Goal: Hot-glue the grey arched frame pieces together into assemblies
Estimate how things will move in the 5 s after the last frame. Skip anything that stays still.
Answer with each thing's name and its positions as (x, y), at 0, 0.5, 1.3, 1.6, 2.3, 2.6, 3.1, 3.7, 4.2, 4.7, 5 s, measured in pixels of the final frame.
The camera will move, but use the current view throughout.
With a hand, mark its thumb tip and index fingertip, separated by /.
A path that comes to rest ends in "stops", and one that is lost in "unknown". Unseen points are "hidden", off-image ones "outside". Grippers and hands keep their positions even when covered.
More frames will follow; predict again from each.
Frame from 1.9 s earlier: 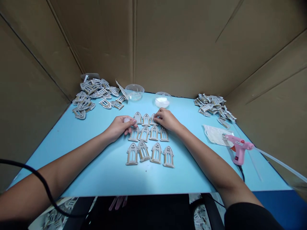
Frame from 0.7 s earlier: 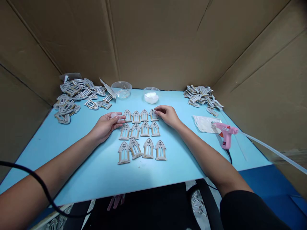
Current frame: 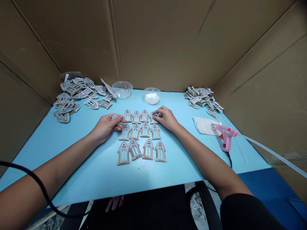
stack of small translucent panes: (116, 118) (116, 119) (112, 118) (115, 118) (115, 116) (116, 115) (123, 127) (132, 126) hidden hidden hidden
left hand: (125, 117)/(123, 120) (128, 119)/(125, 122) (114, 120)/(118, 113) (118, 121)/(120, 113) (118, 117)/(120, 113) (121, 115)/(121, 115) (133, 127)/(127, 130) (130, 128)/(132, 131) (130, 131)/(132, 134) stops
right hand: (153, 117)/(152, 116) (147, 118)/(145, 117) (126, 130)/(123, 130) (125, 131)/(124, 132) (126, 135)/(125, 135) (124, 138)/(126, 139) (127, 126)/(128, 123) (138, 129)/(135, 127) (135, 130)/(135, 130) (135, 131)/(135, 130) (135, 134)/(136, 133)

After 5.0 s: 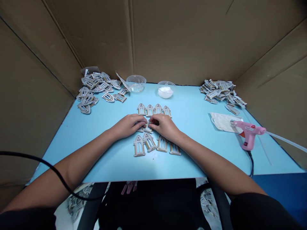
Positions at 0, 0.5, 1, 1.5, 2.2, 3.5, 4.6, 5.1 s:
stack of small translucent panes: hidden hidden (147, 119) hidden hidden hidden hidden (150, 128)
left hand: (145, 123)/(146, 127) (145, 123)/(146, 127) (151, 122)/(154, 119) (147, 119)/(148, 122) (142, 118)/(147, 118) (144, 119)/(147, 119) (149, 124)/(150, 128) (150, 126)/(146, 131)
right hand: (149, 126)/(150, 125) (150, 128)/(151, 129) (151, 122)/(150, 117) (164, 115)/(167, 114) (162, 120)/(157, 118) (161, 123)/(159, 123) (161, 123)/(160, 124) (153, 124)/(153, 125)

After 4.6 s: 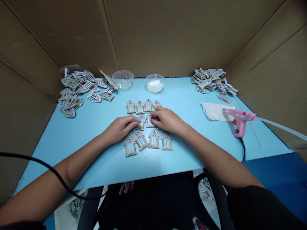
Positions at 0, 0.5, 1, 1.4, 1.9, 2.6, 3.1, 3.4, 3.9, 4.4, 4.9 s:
left hand: (138, 123)/(141, 127) (140, 124)/(137, 130) (131, 116)/(135, 118) (131, 115)/(135, 116) (132, 115)/(136, 116) (143, 133)/(139, 138) (139, 128)/(136, 134) (135, 134)/(130, 137) (135, 128)/(130, 132) (132, 124)/(132, 127) (137, 133)/(144, 115)
right hand: (153, 120)/(152, 121) (143, 123)/(143, 123) (164, 113)/(161, 112) (162, 119)/(160, 119) (161, 123)/(161, 123) (146, 128)/(149, 127) (148, 123)/(143, 122) (136, 141)/(132, 141) (131, 144)/(130, 145) (131, 144)/(134, 145) (137, 129)/(138, 127)

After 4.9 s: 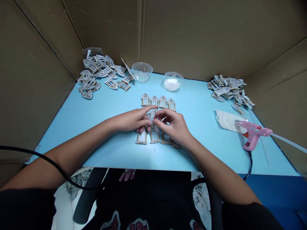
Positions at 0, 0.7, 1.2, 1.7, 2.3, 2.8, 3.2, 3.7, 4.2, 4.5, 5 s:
left hand: (151, 124)/(159, 109) (147, 134)/(150, 127) (146, 128)/(150, 130) (147, 128)/(150, 130) (147, 126)/(150, 128) (131, 97)/(130, 98) (132, 97)/(131, 99) (132, 98)/(131, 100) (138, 100)/(138, 102) (158, 121)/(158, 123) (158, 123)/(157, 126)
right hand: (154, 120)/(153, 119) (158, 126)/(154, 124) (156, 130)/(155, 131) (155, 130)/(154, 132) (152, 134)/(155, 134) (160, 115)/(170, 124) (179, 78)/(178, 80) (174, 77)/(172, 77) (180, 81)/(178, 82) (162, 118)/(160, 116) (169, 133)/(168, 132)

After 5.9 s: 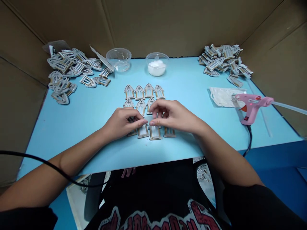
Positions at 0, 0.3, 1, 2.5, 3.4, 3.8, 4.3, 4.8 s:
left hand: (147, 121)/(143, 124) (152, 140)/(154, 132) (151, 137)/(153, 135) (151, 137)/(152, 134) (151, 137)/(152, 134) (151, 137)/(152, 134) (150, 136)/(152, 134) (153, 140)/(158, 135)
right hand: (148, 124)/(151, 118) (163, 112)/(162, 111) (172, 124)/(172, 125) (173, 126)/(172, 123) (169, 127)/(172, 121) (169, 124)/(171, 119) (168, 123)/(171, 119) (167, 127)/(169, 121)

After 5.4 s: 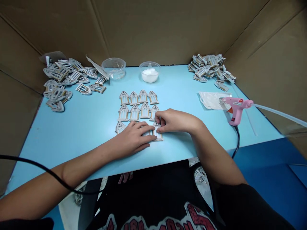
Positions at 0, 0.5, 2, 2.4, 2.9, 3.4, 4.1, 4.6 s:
grey arched frame piece: hidden (134, 133) (127, 133) stops
grey arched frame piece: (148, 132) (145, 130) (145, 130) (145, 130) (139, 133) (136, 124) (141, 124) (145, 124)
grey arched frame piece: (158, 133) (156, 131) (156, 133) (156, 133) (151, 132) (147, 123) (150, 111) (150, 111)
grey arched frame piece: (145, 111) (145, 111) (145, 111) (145, 111) (145, 114) (142, 108) stops
grey arched frame piece: (154, 113) (154, 113) (154, 113) (154, 113) (154, 115) (151, 107) stops
grey arched frame piece: (124, 98) (124, 98) (124, 98) (124, 98) (124, 98) (120, 94) stops
grey arched frame piece: (134, 98) (134, 98) (134, 98) (134, 98) (134, 98) (130, 95) stops
grey arched frame piece: hidden hidden (81, 91) (81, 91) (81, 91) (81, 91) (86, 106) (89, 118)
left hand: (149, 142)/(156, 138) (146, 140)/(149, 116) (135, 114)/(129, 97) (139, 116)/(133, 99) (150, 139)/(143, 110) (145, 130)/(141, 106) (95, 100)/(88, 95) (90, 104)/(83, 99)
right hand: (159, 131)/(160, 124) (153, 126)/(160, 120) unknown

